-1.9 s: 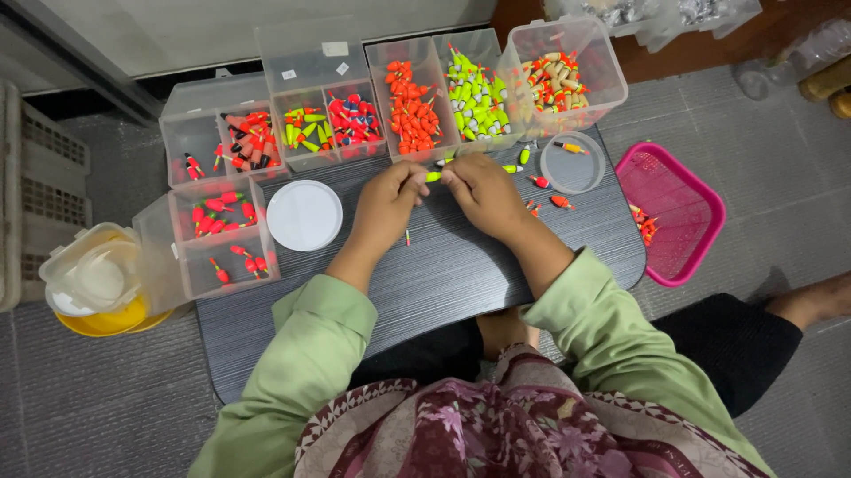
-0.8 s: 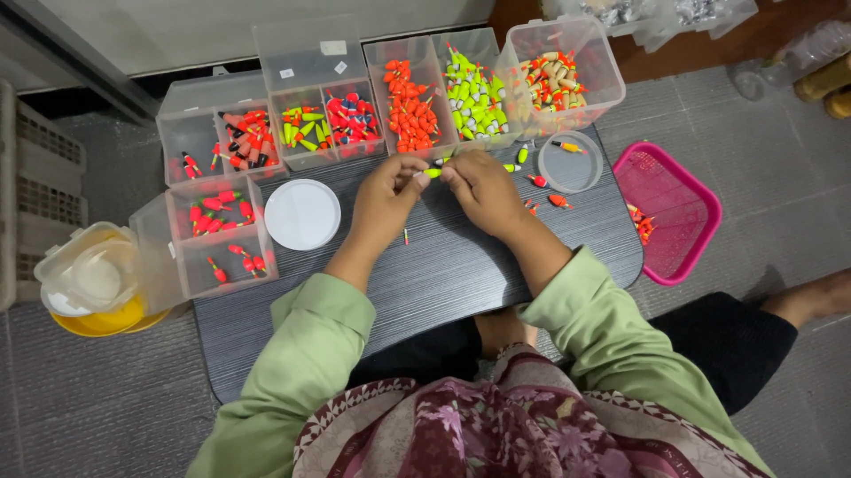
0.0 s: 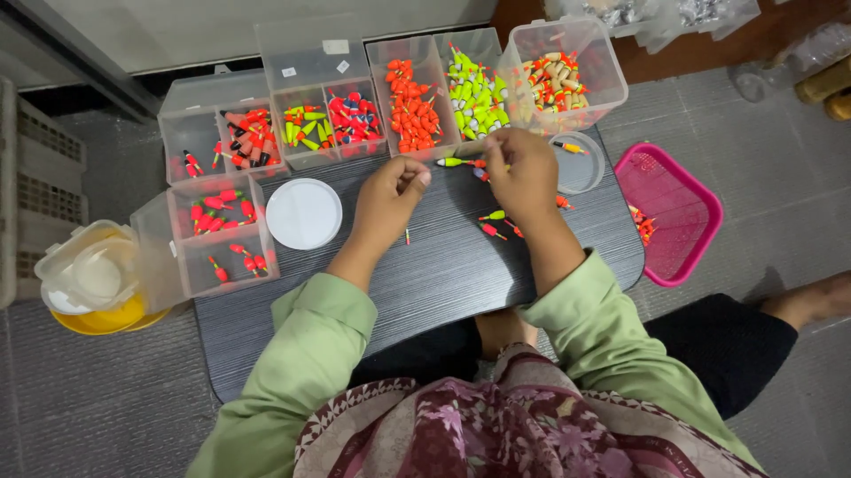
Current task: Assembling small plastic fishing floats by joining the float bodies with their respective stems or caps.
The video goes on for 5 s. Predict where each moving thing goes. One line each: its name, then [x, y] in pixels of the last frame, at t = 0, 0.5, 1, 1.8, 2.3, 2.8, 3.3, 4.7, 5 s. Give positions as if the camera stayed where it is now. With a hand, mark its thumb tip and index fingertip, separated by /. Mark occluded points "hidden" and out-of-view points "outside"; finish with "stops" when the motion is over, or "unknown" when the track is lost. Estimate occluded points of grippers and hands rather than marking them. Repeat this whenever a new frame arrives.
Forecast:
yellow-green float: [451, 162] [434, 177] [432, 179] [433, 181] [436, 177] [435, 178] [436, 179] hidden hidden
yellow-green float: [496, 215] hidden hidden hidden hidden hidden hidden [468, 187] [442, 184]
left hand: [424, 177]/[426, 175] [433, 179]/[425, 162] [434, 180]/[436, 176] [433, 189]/[430, 176] [420, 172]/[431, 168] [422, 174]/[430, 177] [428, 180]/[434, 175] [440, 190]/[441, 181] [432, 181]/[432, 188]
right hand: [487, 142]/[487, 139] [447, 183]/[446, 174] [446, 174]/[448, 186] [444, 177]/[445, 187] [446, 174]/[445, 180] [444, 173]/[444, 180] [445, 175]/[444, 181] [473, 197]/[472, 181] [448, 192]/[446, 172]

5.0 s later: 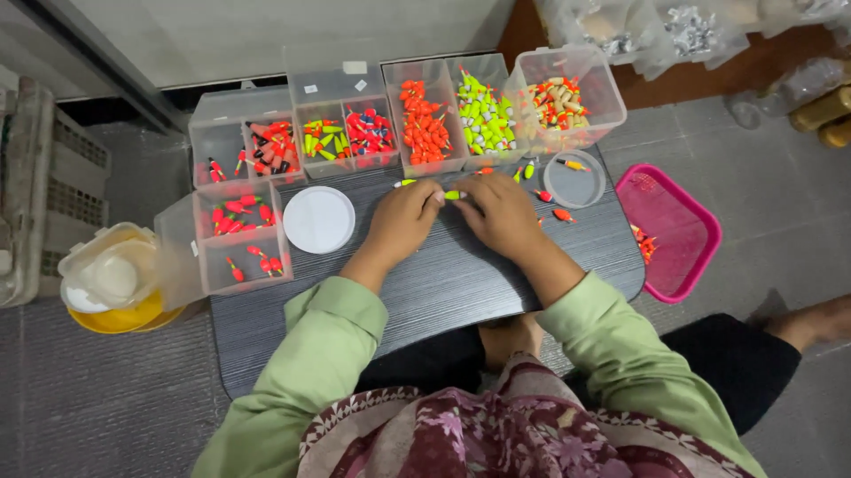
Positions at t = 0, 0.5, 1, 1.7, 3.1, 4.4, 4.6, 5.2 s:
right hand: [457, 204]/[455, 185] [456, 201]/[456, 187] [454, 205]/[459, 193] [454, 203]/[457, 191] [452, 205]/[458, 194] [453, 205]/[458, 195] [451, 207]/[457, 190] [532, 154]/[534, 149]

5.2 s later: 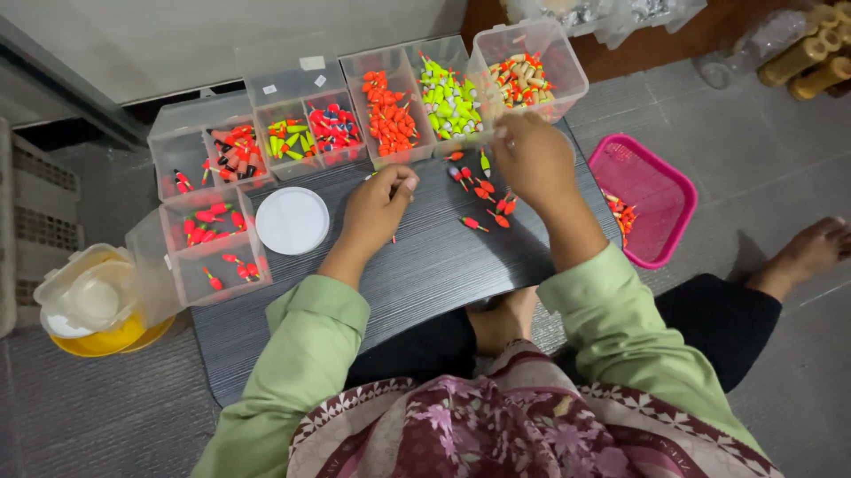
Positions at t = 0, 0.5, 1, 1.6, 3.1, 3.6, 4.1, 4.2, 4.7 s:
yellow-green float: [485, 162] [455, 165] [431, 189] stops
left hand: [410, 183]/[415, 182] [414, 187]/[416, 176] [417, 187]/[421, 195] stops
right hand: [497, 135]/[499, 130] [464, 180]/[464, 164] [439, 194]/[439, 186] stops

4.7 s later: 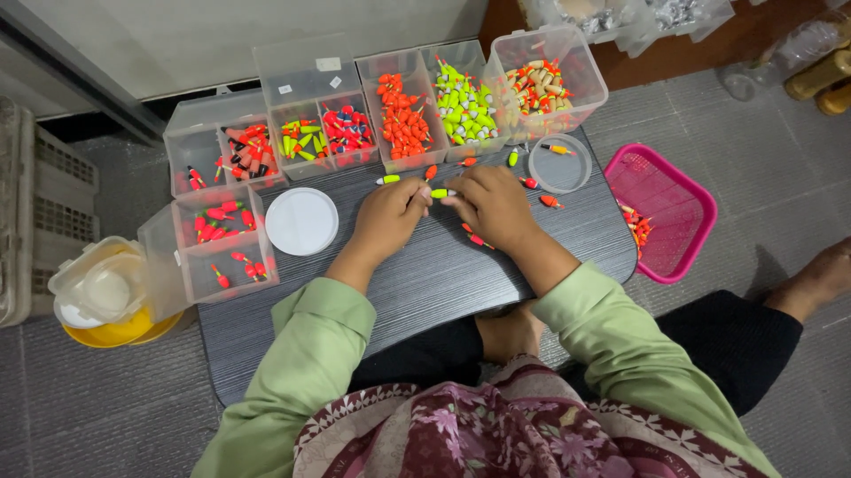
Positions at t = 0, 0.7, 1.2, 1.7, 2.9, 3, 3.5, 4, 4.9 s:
left hand: [424, 189]/[429, 205] [428, 193]/[430, 208] [407, 176]/[412, 180] [420, 186]/[419, 180] [419, 180]/[423, 191] stops
right hand: [445, 199]/[446, 185] [450, 198]/[447, 188] [465, 164]/[461, 160] [427, 186]/[428, 173] [431, 187]/[430, 174] [430, 184]/[430, 173] [429, 188]/[429, 173] stops

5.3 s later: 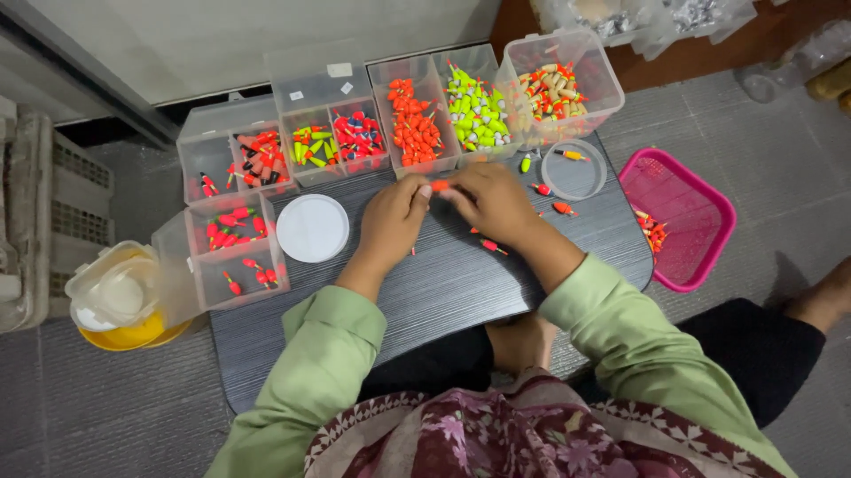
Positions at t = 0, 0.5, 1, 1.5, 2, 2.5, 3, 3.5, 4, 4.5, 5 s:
orange float: [475, 230] [475, 230] [475, 228] [475, 226] [441, 195] stops
left hand: [424, 184]/[431, 193] [412, 182]/[416, 180] [419, 194]/[427, 186] [428, 205]/[437, 195] [438, 198]/[434, 208] [435, 188]/[436, 203] [440, 192]/[438, 203] [443, 193]/[442, 197] [444, 202]/[442, 193] [441, 201]/[442, 188] [438, 189]/[441, 187]
right hand: [442, 193]/[443, 185] [447, 186]/[447, 173] [449, 192]/[452, 180] [489, 227]/[483, 217] [450, 197]/[451, 189] [448, 201]/[446, 202] [452, 194]/[448, 198] stops

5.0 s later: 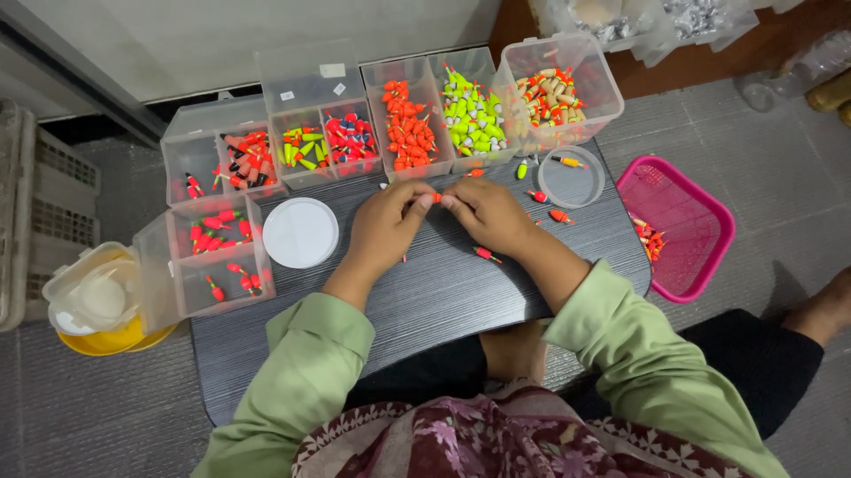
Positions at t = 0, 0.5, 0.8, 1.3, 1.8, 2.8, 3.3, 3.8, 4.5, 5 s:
orange float: hidden hidden hidden hidden [518, 247] [481, 214] [407, 251] [378, 257] [427, 195] [429, 194]
left hand: [429, 196]/[433, 193] [425, 194]/[431, 202] [428, 198]/[433, 195] [430, 198]/[433, 207] [428, 203]/[423, 196] [427, 200]/[431, 203] [422, 193]/[423, 202] [395, 175]/[410, 184] [413, 187]/[420, 206] [417, 190]/[423, 191]
right hand: [445, 199]/[441, 200] [443, 200]/[438, 201] [444, 200]/[440, 200] [442, 203]/[440, 204] [473, 151]/[469, 130] [482, 222]/[481, 207] [431, 205]/[429, 199] [393, 262]/[377, 250] [433, 201]/[430, 195] [434, 197]/[434, 196]

